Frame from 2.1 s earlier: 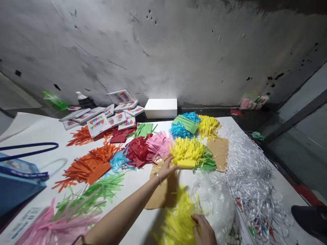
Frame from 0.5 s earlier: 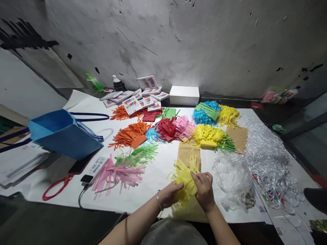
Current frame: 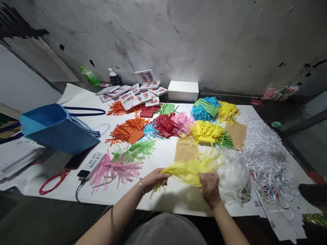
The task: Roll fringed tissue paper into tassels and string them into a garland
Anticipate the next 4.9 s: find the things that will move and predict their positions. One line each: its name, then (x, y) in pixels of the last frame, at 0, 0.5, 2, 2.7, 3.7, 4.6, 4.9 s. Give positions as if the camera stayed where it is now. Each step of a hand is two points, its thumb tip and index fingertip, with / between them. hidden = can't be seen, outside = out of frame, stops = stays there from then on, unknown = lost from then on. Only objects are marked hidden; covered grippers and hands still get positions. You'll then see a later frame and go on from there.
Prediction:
yellow fringed tissue sheet: (189, 171) (173, 179) (173, 178) stops
left hand: (170, 176)/(171, 176) (174, 199)/(178, 188) (167, 175)/(167, 178) (170, 178)/(170, 170) (168, 174)/(167, 177) stops
right hand: (204, 180)/(198, 173) (180, 190)/(182, 185) (179, 174)/(179, 178) (176, 180)/(175, 179) (178, 175)/(178, 174) (180, 176)/(179, 177) (175, 177)/(175, 179)

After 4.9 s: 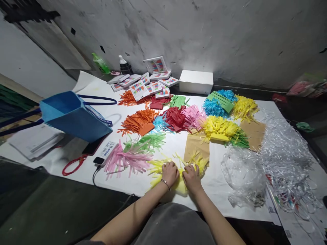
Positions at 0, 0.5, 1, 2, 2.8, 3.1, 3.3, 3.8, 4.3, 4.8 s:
yellow fringed tissue sheet: (181, 171) (181, 171) (180, 171) (183, 169) (219, 179) (223, 185) (224, 184) (227, 189) (219, 198) (231, 186)
left hand: (178, 170)/(177, 171) (179, 173)/(180, 174) (178, 172)/(178, 173) (182, 173)/(182, 175) (217, 177)/(218, 178) (231, 184)/(226, 189) (233, 181)/(229, 186) (236, 180)/(233, 183) (235, 177)/(236, 178) (236, 183)/(231, 180)
right hand: (185, 172)/(184, 174) (182, 174)/(182, 174) (185, 173)/(183, 174) (184, 172)/(182, 173) (228, 185)/(221, 178) (233, 186)/(228, 181) (230, 185)/(228, 177) (235, 190)/(230, 194) (231, 199)/(228, 203) (237, 186)/(232, 190)

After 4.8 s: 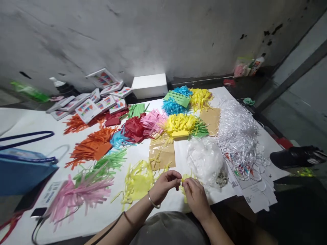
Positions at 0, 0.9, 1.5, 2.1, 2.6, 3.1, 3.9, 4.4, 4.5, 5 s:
yellow fringed tissue sheet: (185, 184) (141, 215) (137, 217) (82, 187) stops
yellow fringed tissue sheet: (138, 184) (138, 184) (138, 184) (143, 185) (141, 185) (151, 187) (148, 186) (145, 187) (147, 186) (149, 188)
left hand: (182, 181)/(181, 179) (127, 217)/(130, 214) (115, 214)/(118, 216) (138, 201)/(139, 189) (130, 196)/(137, 188) (143, 197)/(148, 192) (139, 189)/(140, 192) (134, 193)/(135, 184) (139, 195)/(143, 187) (143, 194)/(145, 194)
right hand: (186, 183)/(183, 189) (132, 218)/(131, 224) (131, 217)/(132, 213) (143, 197)/(139, 196) (140, 208)/(131, 204) (175, 170)/(179, 162) (151, 185)/(152, 189) (151, 183)/(152, 186) (151, 182)/(152, 186) (149, 192)/(146, 192)

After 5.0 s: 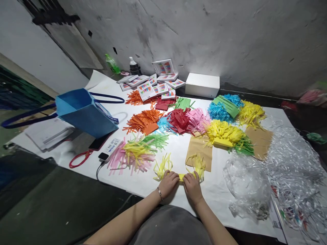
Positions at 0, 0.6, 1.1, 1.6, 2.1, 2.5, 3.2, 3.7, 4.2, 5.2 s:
yellow fringed tissue sheet: (181, 177) (181, 177) (181, 176) (182, 178) (181, 178) (180, 178) (181, 177) (186, 182) (212, 187) (238, 201)
left hand: (178, 180)/(179, 181) (178, 174)/(176, 176) (179, 178)/(179, 179) (177, 176)/(176, 177) (179, 179)/(178, 180) (178, 178)/(177, 179) (179, 178)/(181, 182) (188, 179)/(185, 184) (216, 181)/(211, 181) (241, 182)/(239, 183)
right hand: (184, 181)/(181, 180) (186, 179)/(184, 178) (183, 180)/(182, 179) (189, 176)/(188, 178) (182, 180)/(182, 180) (183, 179)/(183, 181) (183, 180)/(182, 180) (190, 178)/(186, 178) (215, 184)/(212, 175) (243, 203)/(236, 202)

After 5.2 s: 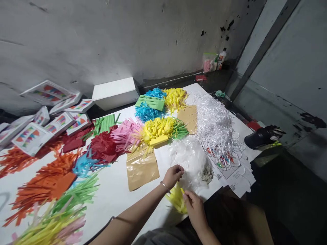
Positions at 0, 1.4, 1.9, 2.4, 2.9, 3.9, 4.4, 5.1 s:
yellow fringed tissue sheet: (178, 198) outside outside outside (131, 241) (103, 234) (37, 232) (37, 232)
red fringed tissue sheet: (104, 147) (104, 147) (104, 147) (104, 147) (104, 147) (104, 147) (102, 151) (104, 180)
left hand: (183, 171)/(184, 171) outside outside outside outside outside (84, 154)/(89, 156) (82, 206)/(89, 200)
right hand: (185, 193)/(182, 196) outside outside outside outside (84, 244)/(88, 234) unknown

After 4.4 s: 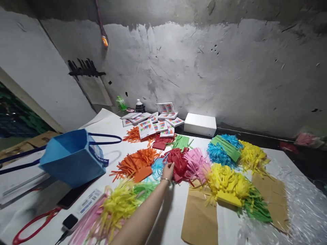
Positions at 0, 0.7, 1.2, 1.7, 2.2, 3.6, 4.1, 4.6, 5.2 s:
red fringed tissue sheet: (176, 163) (180, 201) outside outside outside outside outside outside outside
left hand: (175, 162)/(174, 164) (180, 224)/(183, 221) outside outside outside outside outside outside outside

